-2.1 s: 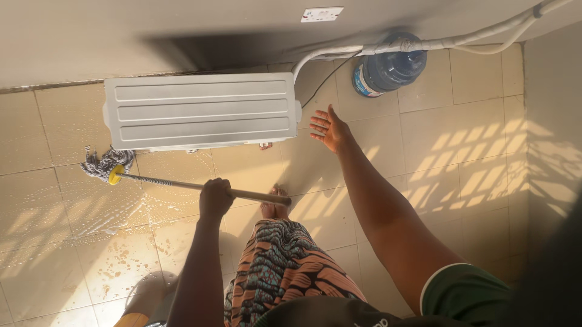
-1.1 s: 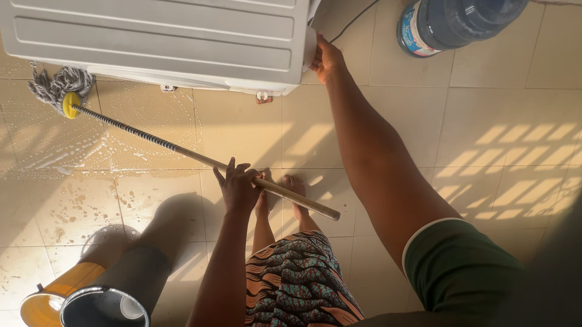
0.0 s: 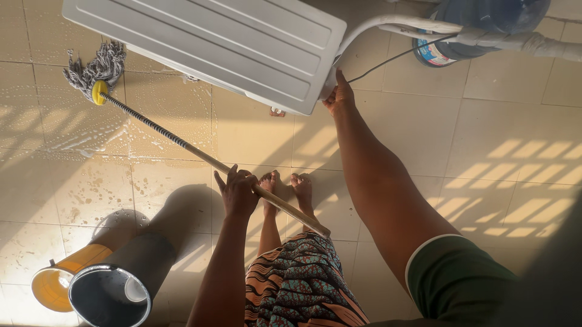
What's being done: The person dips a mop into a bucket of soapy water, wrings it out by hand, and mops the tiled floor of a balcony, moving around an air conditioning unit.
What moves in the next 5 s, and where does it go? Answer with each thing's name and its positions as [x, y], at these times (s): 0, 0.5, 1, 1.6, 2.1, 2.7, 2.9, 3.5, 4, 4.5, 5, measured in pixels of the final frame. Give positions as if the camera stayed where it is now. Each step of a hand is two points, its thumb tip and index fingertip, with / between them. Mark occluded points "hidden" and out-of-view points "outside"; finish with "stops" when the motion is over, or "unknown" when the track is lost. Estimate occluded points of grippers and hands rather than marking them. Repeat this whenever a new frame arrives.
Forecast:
string mop with yellow collar and wooden handle: [185, 145] [183, 150] [189, 157] [185, 156] [161, 146] [86, 132] outside outside outside outside outside
white air conditioning unit: [207, 41] [224, 56] [251, 77] [281, 105] stops
left hand: [259, 188]/[257, 186] [252, 194]/[251, 191] [254, 203]/[253, 200] [251, 204]/[248, 202] [243, 192]/[232, 189] [169, 136]/[161, 132] [138, 121]/[120, 107] outside outside outside outside/[346, 9]
right hand: [340, 69]/[328, 79] [350, 105]/[336, 115] [370, 129]/[357, 137] [396, 148]/[383, 155] [459, 140]/[447, 138] [83, 319]/[74, 277] [15, 188]/[70, 211] unknown

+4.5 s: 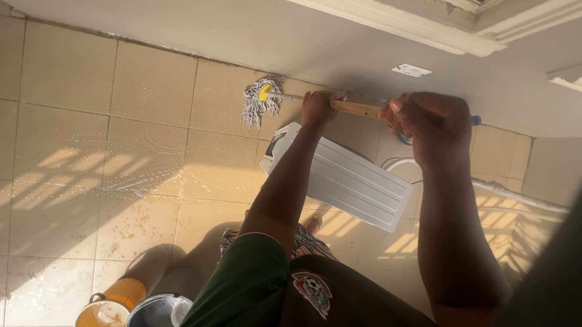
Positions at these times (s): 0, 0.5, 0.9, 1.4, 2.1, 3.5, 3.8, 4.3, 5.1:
string mop with yellow collar and wooden handle: [307, 100] [401, 127] [427, 145] [390, 141] [385, 133] [298, 96] [349, 111] [428, 145] [298, 103]
left hand: [344, 98]/[335, 106] [419, 151]/[405, 153] [435, 177]/[421, 171] [409, 164]/[408, 165] [395, 156]/[393, 157] [315, 121]/[302, 122] [365, 140]/[353, 141] [433, 183]/[427, 178] [336, 123]/[329, 120]
right hand: [402, 105]/[400, 125] [479, 178]/[473, 194] [533, 178]/[519, 192] [580, 179]/[576, 204] [579, 151]/[566, 175] [394, 135]/[392, 154] [468, 159]/[456, 173] [522, 175]/[512, 187] [465, 83]/[461, 106]

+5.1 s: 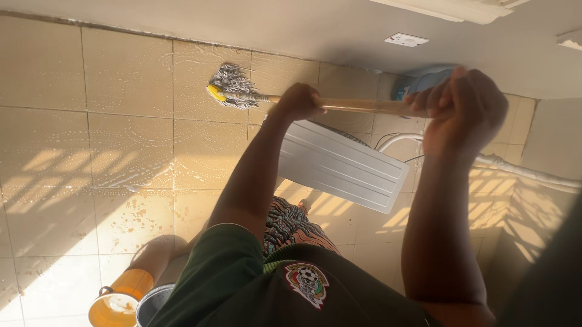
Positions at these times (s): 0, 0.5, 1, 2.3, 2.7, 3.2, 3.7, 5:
string mop with yellow collar and wooden handle: [276, 99] [229, 195] [282, 276] [301, 242] [309, 242] [320, 231] [356, 234] [353, 234]
white air conditioning unit: [332, 163] [332, 163] [332, 163] [332, 163] [332, 163] [332, 163] [320, 157] [319, 160]
left hand: [322, 112]/[315, 108] [267, 159]/[253, 161] [293, 221]/[277, 212] [317, 238]/[306, 234] [333, 233]/[322, 228] [338, 227]/[330, 224] [375, 241]/[366, 240] [376, 239]/[366, 243]
right hand: [459, 79]/[454, 108] [299, 214]/[320, 228] outside [450, 251]/[431, 240] [488, 238]/[463, 222] [453, 212]/[433, 204] [393, 189]/[386, 189] [384, 191]/[377, 193]

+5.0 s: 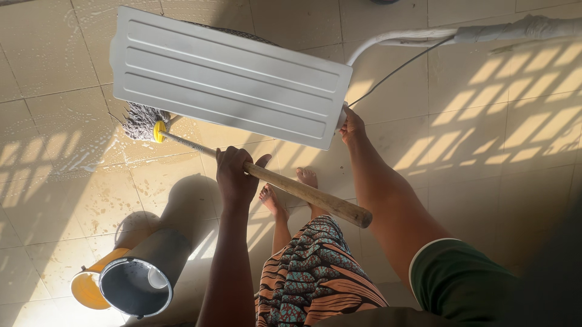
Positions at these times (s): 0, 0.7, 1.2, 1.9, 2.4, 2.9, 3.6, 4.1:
string mop with yellow collar and wooden handle: [214, 153] [23, 147] outside outside outside outside outside outside
white air conditioning unit: [231, 79] [220, 82] [229, 69] [223, 101] [222, 103] [223, 109] stops
left hand: [269, 158]/[247, 166] [29, 115]/[37, 128] [24, 115]/[14, 126] [23, 133]/[19, 150] [24, 147]/[17, 165] [60, 125]/[52, 137] outside outside
right hand: [343, 105]/[338, 111] [168, 85]/[161, 63] [139, 65]/[134, 49] [140, 130]/[136, 119] [144, 147]/[141, 140] outside unknown

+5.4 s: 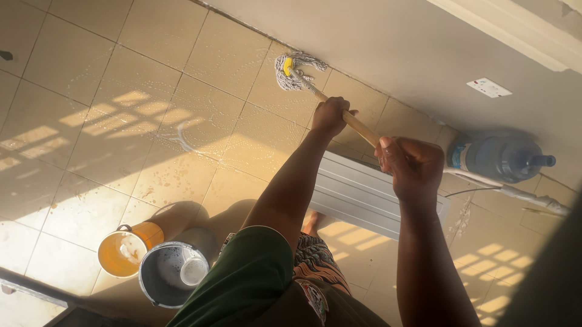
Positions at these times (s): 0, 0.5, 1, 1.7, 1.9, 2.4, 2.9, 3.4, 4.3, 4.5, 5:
string mop with yellow collar and wooden handle: [323, 98] [200, 127] [184, 185] [186, 164] [171, 130] [138, 112] [101, 168] [62, 208] outside outside outside
left hand: [358, 111]/[345, 116] [260, 111]/[255, 120] [251, 142]/[244, 142] [234, 128]/[227, 127] [233, 107]/[226, 105] [217, 127]/[217, 121] [178, 179]/[179, 168] [124, 220]/[127, 209] outside outside outside/[0, 318]
right hand: [385, 138]/[382, 159] [260, 139]/[267, 161] [140, 203]/[183, 226] [95, 155]/[146, 179] [84, 44]/[133, 84] [84, 32]/[99, 82] [34, 189]/[37, 211] outside/[1, 266] outside outside outside

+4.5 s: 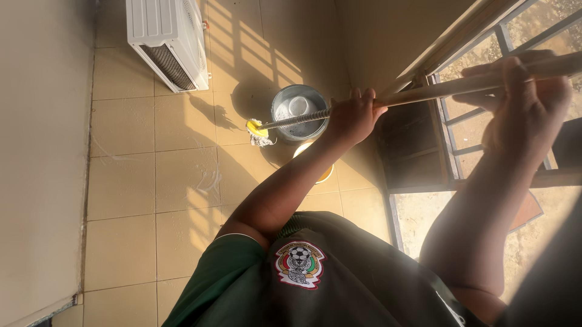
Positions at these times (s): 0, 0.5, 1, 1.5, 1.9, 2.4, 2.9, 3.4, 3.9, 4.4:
string mop with yellow collar and wooden handle: [341, 111] [396, 110] [368, 102] [341, 136] [315, 129] [326, 128] [320, 147] [321, 118] [317, 142] [313, 132]
left hand: [385, 110]/[369, 96] [327, 153]/[317, 140] [296, 146]/[290, 147] [340, 127]/[340, 131] [348, 157]/[346, 156] [281, 119]/[281, 122] [276, 132]/[277, 135] [275, 121]/[277, 124] [277, 120]/[278, 124] [282, 125]/[287, 131]
right hand: [513, 62]/[503, 64] [452, 88]/[449, 87] [368, 93]/[370, 94] [355, 117]/[353, 120] [307, 132]/[308, 122] [321, 125]/[319, 122] [302, 133]/[297, 130] [318, 115]/[317, 115] [299, 130]/[298, 129] [301, 122]/[300, 121]

